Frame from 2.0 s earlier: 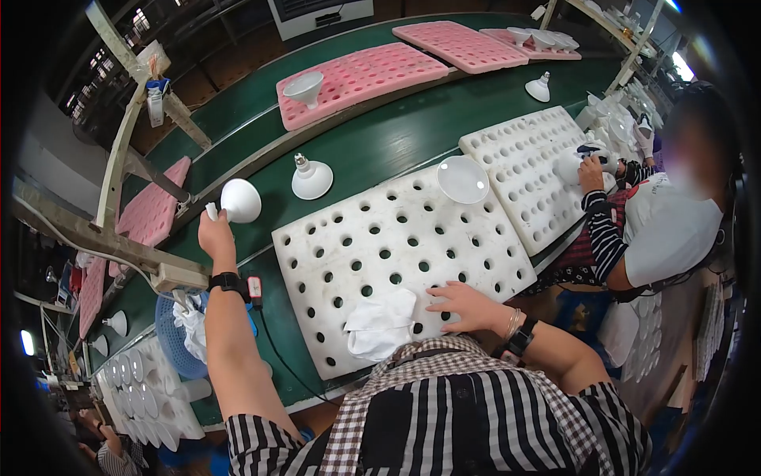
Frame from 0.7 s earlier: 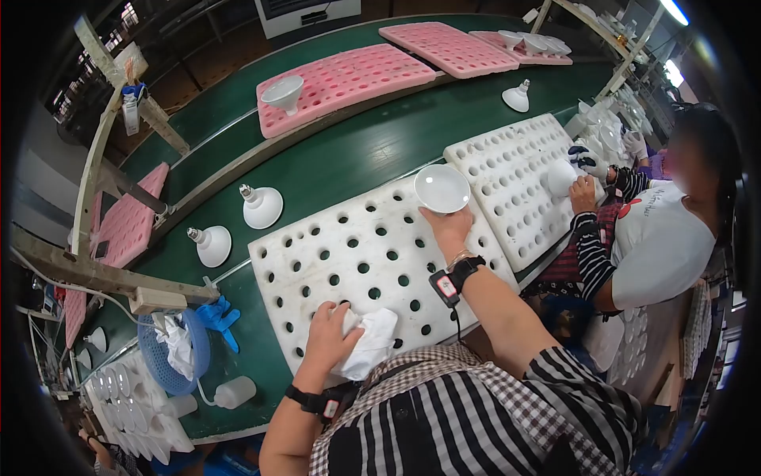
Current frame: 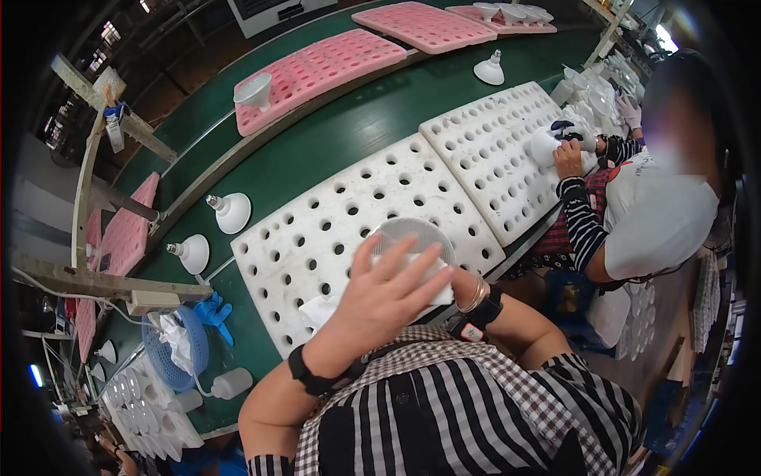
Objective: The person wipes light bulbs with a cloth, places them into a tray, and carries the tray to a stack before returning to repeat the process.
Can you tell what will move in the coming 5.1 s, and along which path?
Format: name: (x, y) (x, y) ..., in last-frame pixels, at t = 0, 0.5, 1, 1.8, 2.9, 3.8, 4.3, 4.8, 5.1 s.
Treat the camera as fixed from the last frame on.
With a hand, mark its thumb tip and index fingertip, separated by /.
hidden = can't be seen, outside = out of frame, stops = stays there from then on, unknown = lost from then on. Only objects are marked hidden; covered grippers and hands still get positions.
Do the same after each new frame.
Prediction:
white light bulb: (411, 244) (382, 289) (393, 310) (379, 263) (378, 261) (349, 268) (392, 263) (400, 260) (403, 275)
small white wiping pad: (428, 281) (328, 263) (359, 314) (363, 267) (354, 243) (325, 273) (371, 263) (383, 265) (381, 261)
left hand: (422, 297)/(446, 269) (357, 277)/(349, 245) (379, 332)/(366, 289) (385, 294)/(398, 270) (361, 258)/(364, 236) (328, 243)/(328, 232) (362, 273)/(369, 248) (402, 295)/(406, 271) (386, 246)/(382, 237)
right hand: (403, 256)/(388, 234) (399, 274)/(400, 254) (408, 296)/(407, 274) (402, 284)/(400, 251) (384, 289)/(390, 272) (391, 288)/(414, 212) (422, 260)/(402, 221) (412, 290)/(423, 209) (414, 300)/(423, 212)

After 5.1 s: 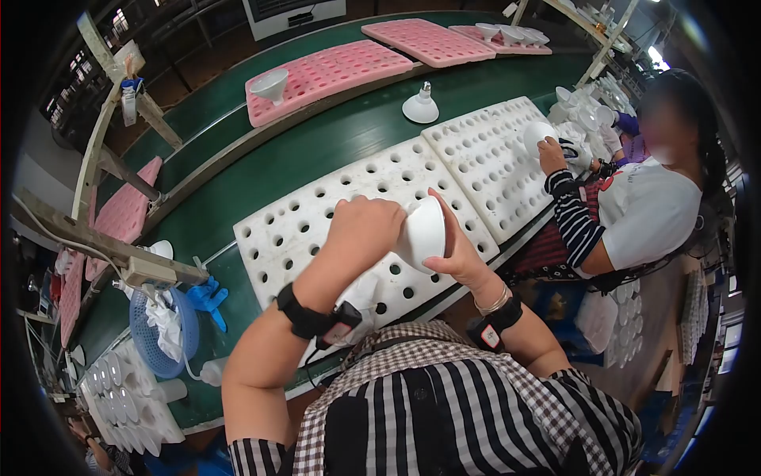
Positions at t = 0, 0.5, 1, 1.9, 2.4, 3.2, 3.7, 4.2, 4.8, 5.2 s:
white light bulb: (420, 232) (415, 204) (416, 233) (408, 200) (414, 205) (423, 212) (433, 203) (414, 213) (363, 197) (411, 224)
small white wiping pad: (397, 224) (391, 223) (425, 202) (422, 226) (402, 211) (397, 218) (371, 201) (360, 235) (321, 215) (356, 227)
left hand: (400, 215)/(394, 211) (395, 218)/(394, 198) (408, 203)/(416, 184) (416, 252)/(439, 225) (397, 238)/(412, 211) (400, 217)/(397, 198) (358, 216)/(368, 195) (384, 220)/(373, 194) (336, 191)/(330, 175) (381, 210)/(380, 190)
right hand: (426, 263)/(431, 191) (442, 205)/(421, 185) (425, 213)/(407, 199) (450, 191)/(410, 195) (446, 193)/(415, 191) (464, 191)/(422, 185) (472, 186)/(424, 186) (448, 228)/(438, 177) (443, 225)/(441, 202) (456, 202)/(421, 188)

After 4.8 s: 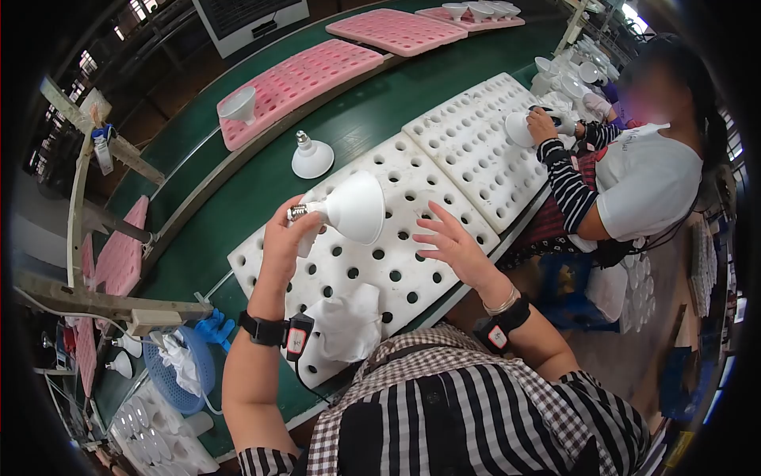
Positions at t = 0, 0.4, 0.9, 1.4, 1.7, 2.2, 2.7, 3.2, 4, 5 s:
white light bulb: (350, 208) (403, 230) (407, 232) (409, 226) (409, 220) (396, 248) (299, 158) (277, 179) (277, 179) hidden
small white wiping pad: (307, 242) (343, 251) (352, 192) (359, 223) (405, 247) (356, 223) (272, 147) (278, 186) hidden hidden
crumpled white cloth: (347, 322) (347, 322) (347, 322) (347, 322) (347, 322) (347, 322) (347, 322) (347, 322) (320, 318) hidden
white foam tray with holes: (366, 252) (366, 252) (366, 252) (366, 252) (366, 252) (366, 252) (366, 252) (366, 252) (368, 247) (506, 160)
left hand: (317, 214)/(310, 196) (365, 230)/(362, 207) (354, 217)/(364, 191) (361, 241)/(368, 218) (391, 277)/(410, 257) (363, 230)/(359, 213) (281, 146)/(274, 145) (290, 191)/(280, 181) (307, 334)/(294, 314) (264, 292)/(267, 274)
right hand: (435, 233)/(430, 205) (445, 210)/(406, 196) (434, 210)/(406, 213) (442, 202)/(405, 205) (438, 201)/(397, 206) (416, 213)/(378, 226) (444, 255)/(430, 261) (501, 252)/(499, 247) (499, 235)/(493, 234) (625, 326)/(636, 288)

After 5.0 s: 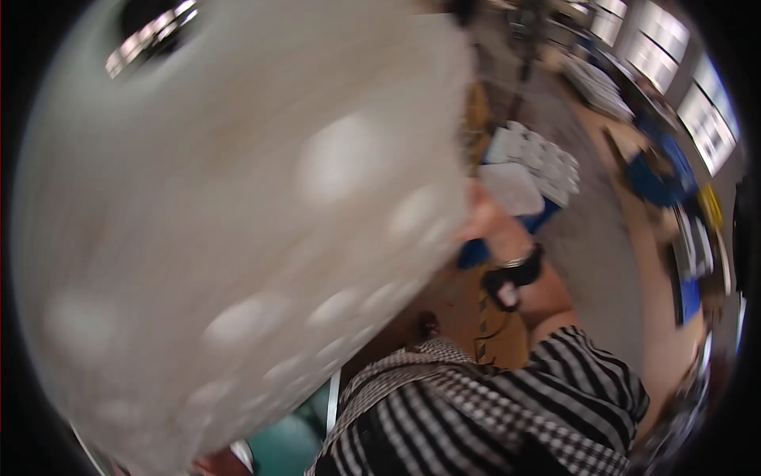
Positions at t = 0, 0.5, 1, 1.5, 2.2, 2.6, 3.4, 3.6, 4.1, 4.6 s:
white foam tray with holes: (250, 214) (543, 185) (570, 259) (607, 233) (663, 234) (673, 219) (688, 214) (685, 212) (702, 222) (704, 218)
left hand: (203, 419)/(192, 405) (357, 195)/(353, 174) (495, 182)/(492, 173) (557, 174)/(556, 173) (632, 186)/(632, 185) (650, 182)/(647, 177) (667, 188)/(664, 189) (665, 184)/(662, 186) (690, 202)/(688, 203) (693, 197)/(691, 198)
right hand: (459, 241)/(435, 199) (607, 217)/(606, 202) (613, 323)/(619, 317) (641, 308)/(644, 307) (678, 293)/(678, 290) (683, 275)/(682, 274) (698, 243)/(696, 245) (695, 238)/(693, 240) (703, 254)/(701, 257) (707, 245)/(705, 249)

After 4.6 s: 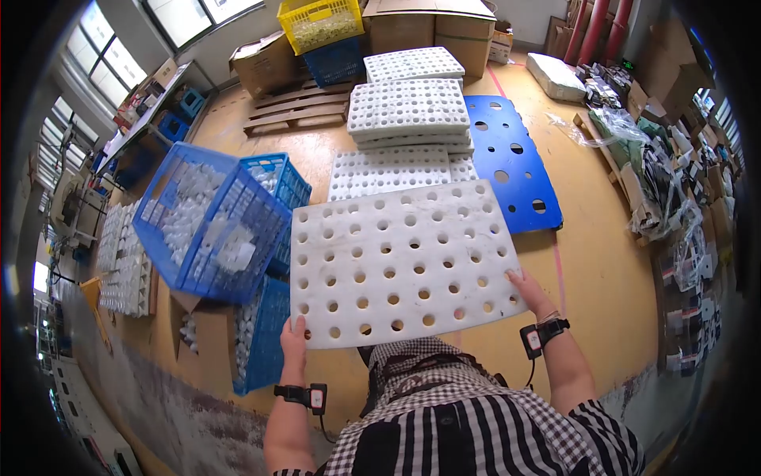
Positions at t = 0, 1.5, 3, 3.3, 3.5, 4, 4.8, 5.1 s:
white foam tray with holes: (402, 262) (414, 184) (378, 203) stops
left hand: (302, 315)/(303, 314) (355, 209)/(361, 216) (350, 432)/(352, 432) (344, 453)/(348, 452) (357, 452)/(362, 451) outside (178, 449)/(180, 449) (154, 420)/(157, 419)
right hand: (509, 275)/(507, 268) (482, 196)/(477, 203) (412, 283)/(409, 282) (319, 316)/(325, 314) (273, 350)/(284, 347) (209, 408)/(215, 402) (207, 399)/(212, 398) (179, 380)/(181, 378)

